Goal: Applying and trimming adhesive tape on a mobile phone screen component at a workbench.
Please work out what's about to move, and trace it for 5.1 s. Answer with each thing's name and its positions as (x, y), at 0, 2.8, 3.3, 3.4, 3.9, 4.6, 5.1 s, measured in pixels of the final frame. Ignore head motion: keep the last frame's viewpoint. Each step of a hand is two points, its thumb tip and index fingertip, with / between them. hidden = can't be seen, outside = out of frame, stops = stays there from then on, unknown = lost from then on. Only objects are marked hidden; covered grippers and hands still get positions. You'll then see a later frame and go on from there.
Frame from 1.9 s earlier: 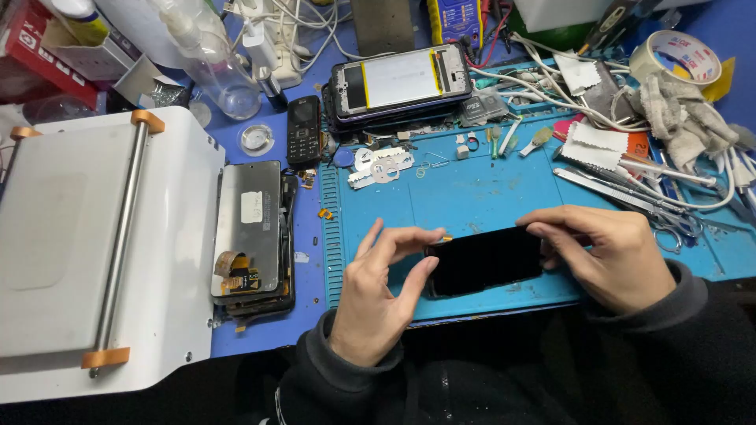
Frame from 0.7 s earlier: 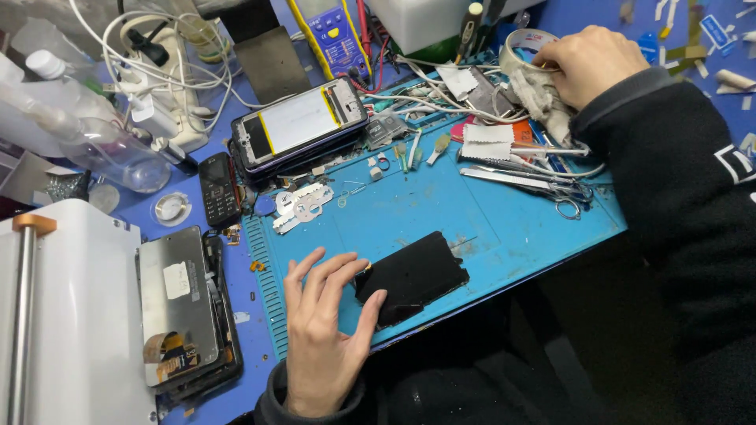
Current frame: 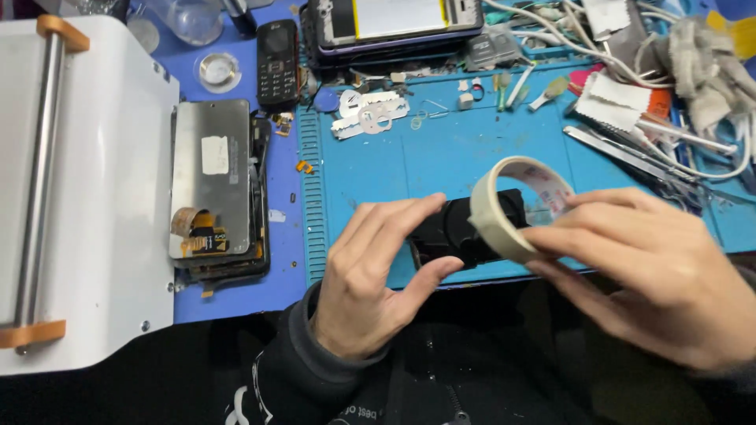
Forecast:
roll of masking tape: (523, 209) hidden hidden hidden (599, 210) (627, 207) (631, 200)
left hand: (454, 259)/(436, 200) (399, 234)/(381, 247) (399, 235)/(379, 248) (397, 235)/(379, 248) (399, 234)/(371, 248) (478, 350)/(406, 247) (577, 349)/(513, 212)

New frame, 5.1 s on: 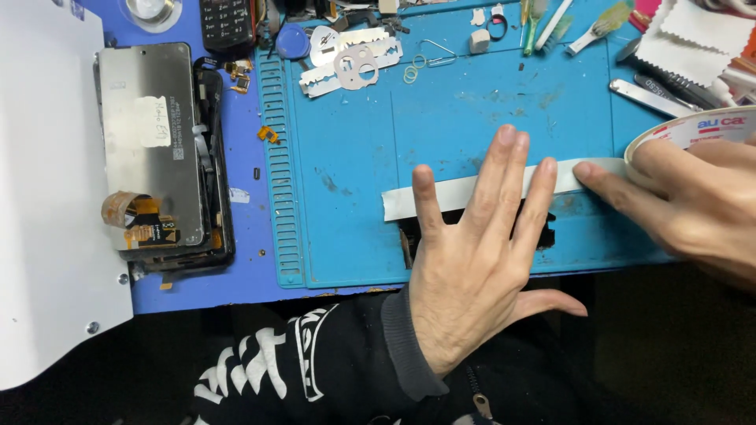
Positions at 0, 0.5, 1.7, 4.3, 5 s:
roll of masking tape: (697, 148) hidden outside (711, 194) (699, 220)
left hand: (586, 318)/(540, 159) (597, 293)/(568, 141) (561, 147)/(582, 125) (405, 260)/(390, 273) (411, 258)/(391, 273)
right hand: (657, 210)/(593, 163) (667, 169)/(625, 111) (656, 166)/(617, 129) (662, 227)/(683, 223) (647, 243)/(659, 243)

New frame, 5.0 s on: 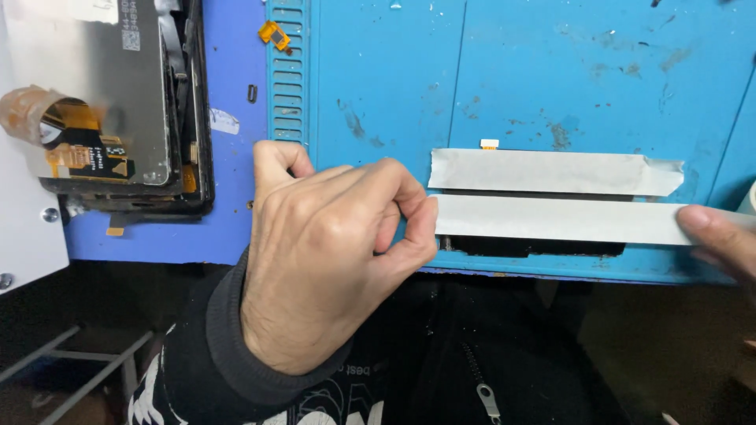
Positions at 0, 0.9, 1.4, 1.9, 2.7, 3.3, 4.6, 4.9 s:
roll of masking tape: (750, 203) hidden hidden outside (752, 209) outside outside outside
left hand: (429, 204)/(399, 224) (435, 204)/(404, 225) (433, 203)/(402, 222) (446, 203)/(411, 220) (439, 201)/(405, 218) (416, 189)/(389, 219) (684, 403)/(746, 220) (703, 334)/(752, 224)

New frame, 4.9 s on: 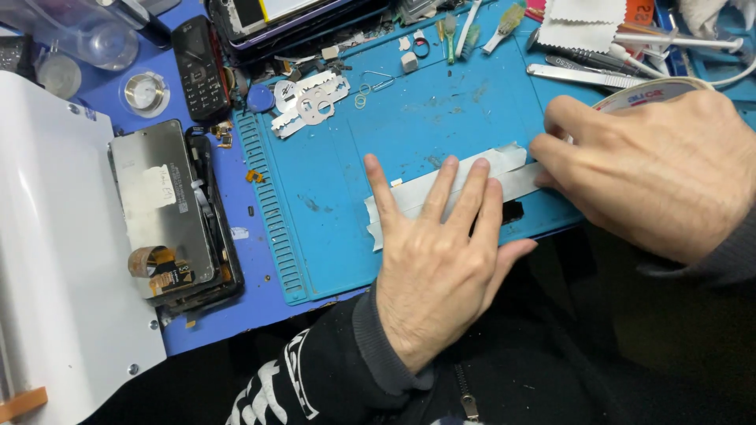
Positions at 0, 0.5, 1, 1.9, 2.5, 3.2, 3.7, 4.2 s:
roll of masking tape: (652, 104) (646, 124) (639, 145) (581, 202) (502, 212) (529, 277) (619, 233) (669, 209)
left hand: (527, 250)/(491, 181) (495, 194)/(500, 179) (488, 198)/(503, 171) (500, 244)/(484, 241) (402, 232)/(381, 254) (402, 305)/(382, 322) (376, 282)/(352, 301) (375, 280)/(355, 298)
right hand: (549, 180)/(571, 154) (548, 192)/(538, 174) (577, 197)/(532, 166) (548, 240)/(513, 208) (488, 248)/(521, 98) (527, 335)/(479, 334) unknown

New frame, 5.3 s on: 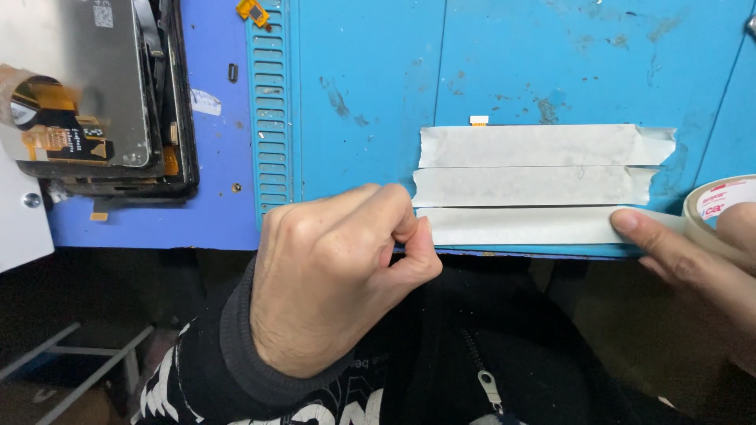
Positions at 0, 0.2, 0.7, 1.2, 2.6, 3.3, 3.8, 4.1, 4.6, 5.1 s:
roll of masking tape: (726, 218) (724, 220) (721, 221) (716, 214) outside outside outside outside outside outside
left hand: (413, 222)/(382, 241) (414, 222)/(383, 241) (415, 226)/(384, 242) (412, 222)/(381, 240) (466, 300)/(460, 233) (593, 352)/(634, 213) (533, 360)/(575, 231) (583, 380)/(648, 234) (653, 366)/outside (621, 325)/(717, 203)
right hand: (658, 262)/(637, 209) (659, 264)/(637, 211) (653, 266)/(635, 214) (659, 256)/(641, 210) (666, 232)/(629, 192) (658, 270)/(622, 200) (712, 258)/(703, 188) (715, 241)/(742, 215) (741, 237)/outside (739, 225)/outside

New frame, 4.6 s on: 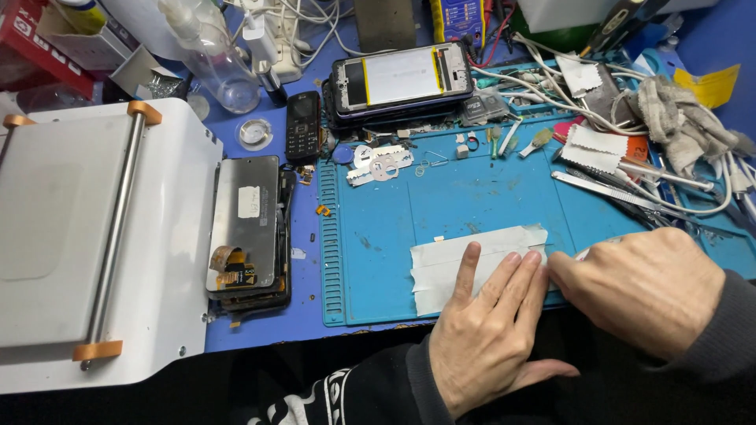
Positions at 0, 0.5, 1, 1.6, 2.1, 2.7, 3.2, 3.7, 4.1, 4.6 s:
roll of masking tape: (622, 248) (628, 250) (614, 253) (647, 245) (626, 253) (655, 294) (652, 245) (675, 47) (692, 64) (692, 64)
left hand: (573, 377)/(533, 261) (556, 365)/(527, 263) (564, 372)/(527, 268) (525, 277)/(537, 264) (533, 282)/(537, 272) (532, 275)/(546, 245) (608, 343)/(572, 269) (497, 293)/(479, 235) (512, 297)/(477, 249) (479, 285)/(469, 272)
right hand: (576, 286)/(582, 269) (567, 280)/(586, 270) (566, 281)/(594, 279) (563, 288)/(575, 275) (586, 295)/(568, 267) (625, 311)/(615, 264) (722, 237)/(728, 193) (688, 41)/(701, 21) (720, 151)/(737, 132) outside

